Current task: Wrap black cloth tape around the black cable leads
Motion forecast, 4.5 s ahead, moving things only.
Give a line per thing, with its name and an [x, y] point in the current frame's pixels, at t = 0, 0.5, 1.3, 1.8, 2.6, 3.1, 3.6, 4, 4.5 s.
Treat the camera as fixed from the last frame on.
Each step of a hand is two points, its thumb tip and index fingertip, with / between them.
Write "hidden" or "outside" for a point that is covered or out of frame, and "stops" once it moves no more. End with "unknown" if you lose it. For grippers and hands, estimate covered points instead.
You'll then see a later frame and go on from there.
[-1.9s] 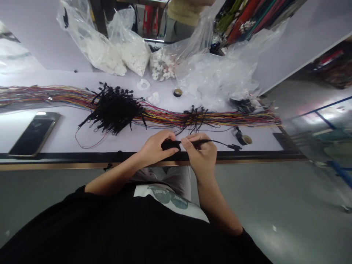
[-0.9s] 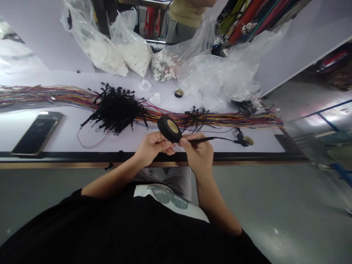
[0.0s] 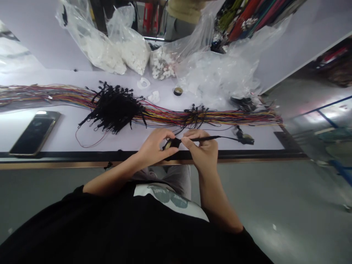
large black cloth tape roll: [171, 144] [173, 153] [164, 131] [171, 155] [173, 144] [177, 142] [174, 141] stops
black cable lead with connectors: [200, 139] [199, 141] [199, 143] [200, 141] [187, 129] [175, 120] [168, 121] [166, 124] [172, 124]
left hand: [177, 151]/[174, 143] [173, 143]/[171, 144] [174, 145]/[170, 143] [172, 142]/[171, 139] [169, 136]/[169, 138] [170, 137]/[169, 141] [168, 143]/[169, 141] [165, 145]/[165, 147] [164, 145]/[166, 147]
right hand: [182, 137]/[187, 142] [179, 138]/[181, 141] [176, 139]/[179, 143] [174, 139]/[178, 144] [171, 137]/[173, 139] [171, 141]/[167, 132] [170, 141]/[165, 135] [169, 143]/[164, 135] [170, 143]/[166, 138]

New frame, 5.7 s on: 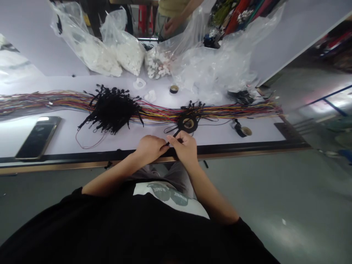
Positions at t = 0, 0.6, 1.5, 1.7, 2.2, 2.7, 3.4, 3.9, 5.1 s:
large black cloth tape roll: [188, 123] [187, 123] [218, 129] [218, 129] [218, 129] [216, 129] [182, 138] [185, 142] [177, 141]
black cable lead with connectors: [175, 139] [128, 93] [144, 100] stops
black cable lead with connectors: hidden hidden [177, 129] [176, 138] [171, 142] [162, 126] [172, 132] [173, 133] [176, 138]
left hand: [166, 145]/[161, 149] [124, 113]/[117, 102] [165, 132]/[165, 137] [157, 143]/[157, 149] [178, 140]/[174, 141] [165, 121]/[164, 122] [172, 132]/[175, 131] [175, 132]/[174, 136] [174, 144]/[172, 140]
right hand: [166, 135]/[175, 144] [186, 132]/[185, 123] [195, 131]/[192, 128] [191, 123]/[187, 128] [178, 128]/[177, 134] [213, 138]/[212, 127] [183, 144]/[180, 132] [181, 143]/[178, 133] [177, 138]/[178, 143]

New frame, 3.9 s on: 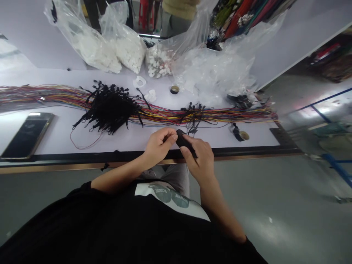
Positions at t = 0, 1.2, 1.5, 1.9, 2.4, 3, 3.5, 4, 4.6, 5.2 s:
large black cloth tape roll: [186, 145] [178, 144] [174, 124] [163, 131] [170, 128] [169, 152] [171, 125] [165, 142] [174, 122] [175, 155]
black cable lead with connectors: [174, 136] [177, 141] [177, 138] [183, 139] [181, 138] [189, 139] [185, 137] [191, 139] [188, 138] [195, 136]
left hand: [176, 135]/[175, 139] [175, 147]/[172, 143] [176, 140]/[170, 134] [175, 149]/[174, 136] [173, 138]/[172, 143] [173, 174]/[178, 145] [178, 139]/[175, 130] [172, 161]/[175, 133] [174, 135]/[168, 130] [175, 176]/[179, 145]
right hand: [181, 146]/[178, 135] [178, 141]/[179, 147] [179, 137]/[180, 138] [182, 136]/[184, 139] [176, 137]/[177, 139] [182, 135]/[187, 140] [180, 137]/[180, 137] [180, 134]/[186, 139] [178, 136]/[181, 136] [183, 133]/[187, 140]

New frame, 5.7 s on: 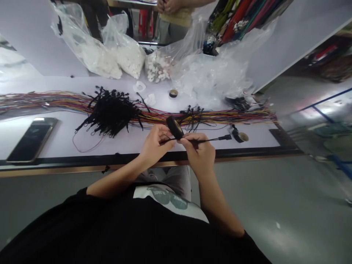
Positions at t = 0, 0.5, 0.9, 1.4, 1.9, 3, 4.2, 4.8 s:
large black cloth tape roll: [174, 128] [176, 134] [178, 140] [172, 127] [175, 155] [170, 131] [174, 143] [175, 136]
black cable lead with connectors: [194, 142] [199, 141] [202, 147] [195, 145] [200, 140] [198, 138] [194, 133] [178, 114]
right hand: [181, 138]/[183, 140] [188, 135]/[191, 139] [184, 141]/[187, 146] [178, 140]/[180, 144] [182, 139]/[186, 143] [180, 137]/[183, 140] [179, 130]/[183, 138] [171, 137]/[167, 132]

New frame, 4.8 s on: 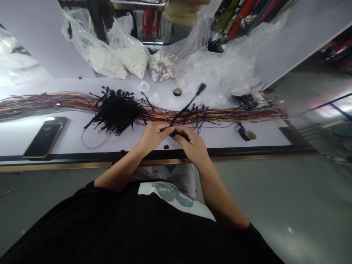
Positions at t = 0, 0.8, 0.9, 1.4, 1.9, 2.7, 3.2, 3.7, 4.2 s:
large black cloth tape roll: [180, 134] [174, 136] [173, 136] [171, 138] [171, 136] [173, 138] [172, 145] [174, 145] [185, 133]
black cable lead with connectors: [182, 112] [168, 116] [159, 116] [155, 126] [154, 124] [161, 120] [161, 130] [171, 126] [171, 127]
left hand: [174, 127]/[168, 135] [168, 135]/[167, 130] [166, 135]/[167, 131] [164, 145]/[165, 134] [163, 137]/[164, 133] [165, 139]/[164, 140] [164, 148]/[166, 147] [167, 147]/[165, 152] [172, 149]/[172, 154]
right hand: [175, 135]/[171, 131] [171, 136]/[167, 134] [171, 138]/[168, 133] [166, 142]/[164, 137] [166, 135]/[163, 132] [167, 138]/[166, 138] [168, 145]/[166, 143] [170, 145]/[168, 144] [180, 140]/[176, 123]

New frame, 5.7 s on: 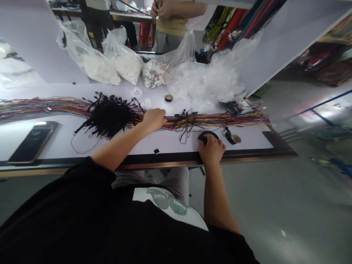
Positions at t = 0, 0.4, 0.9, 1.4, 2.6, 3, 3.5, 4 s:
large black cloth tape roll: [208, 139] [199, 137] [199, 135] [199, 135] [198, 135] [183, 145] [183, 145] [184, 131]
black cable lead with connectors: [172, 117] [167, 119] [165, 143] [168, 144] [169, 144] [171, 138] [175, 139] [180, 144]
left hand: [163, 118]/[160, 117] [159, 120]/[159, 119] [162, 143]/[162, 143] [173, 144]/[172, 149] [175, 143]/[171, 145] [173, 140]/[173, 138] [176, 141]/[176, 142] [179, 144]/[175, 135]
right hand: [202, 140]/[203, 135] [195, 140]/[194, 136] [165, 133]/[164, 139] [178, 137]/[173, 135] [200, 145]/[197, 137] [187, 153]/[185, 147] [181, 153]/[181, 147] [183, 145]/[177, 139]

